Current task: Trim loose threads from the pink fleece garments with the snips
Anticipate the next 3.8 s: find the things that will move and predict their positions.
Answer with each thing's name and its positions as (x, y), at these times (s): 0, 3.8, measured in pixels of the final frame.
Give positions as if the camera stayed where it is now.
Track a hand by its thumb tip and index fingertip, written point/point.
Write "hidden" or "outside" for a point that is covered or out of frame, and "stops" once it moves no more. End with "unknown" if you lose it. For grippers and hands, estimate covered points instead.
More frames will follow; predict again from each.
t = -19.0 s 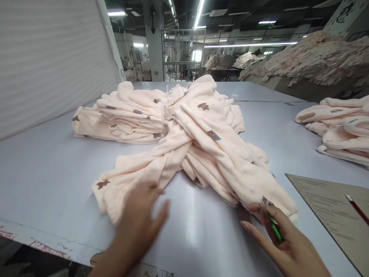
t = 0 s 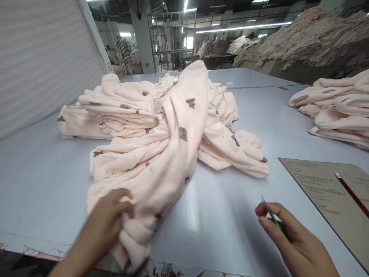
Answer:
green thread snips: (273, 217) (231, 224)
pink fleece garment: (172, 154) (162, 154)
pink fleece garment: (214, 158) (195, 182)
left hand: (121, 220)/(132, 223) (206, 201)/(207, 216)
right hand: (258, 216)/(260, 215) (224, 215)/(221, 209)

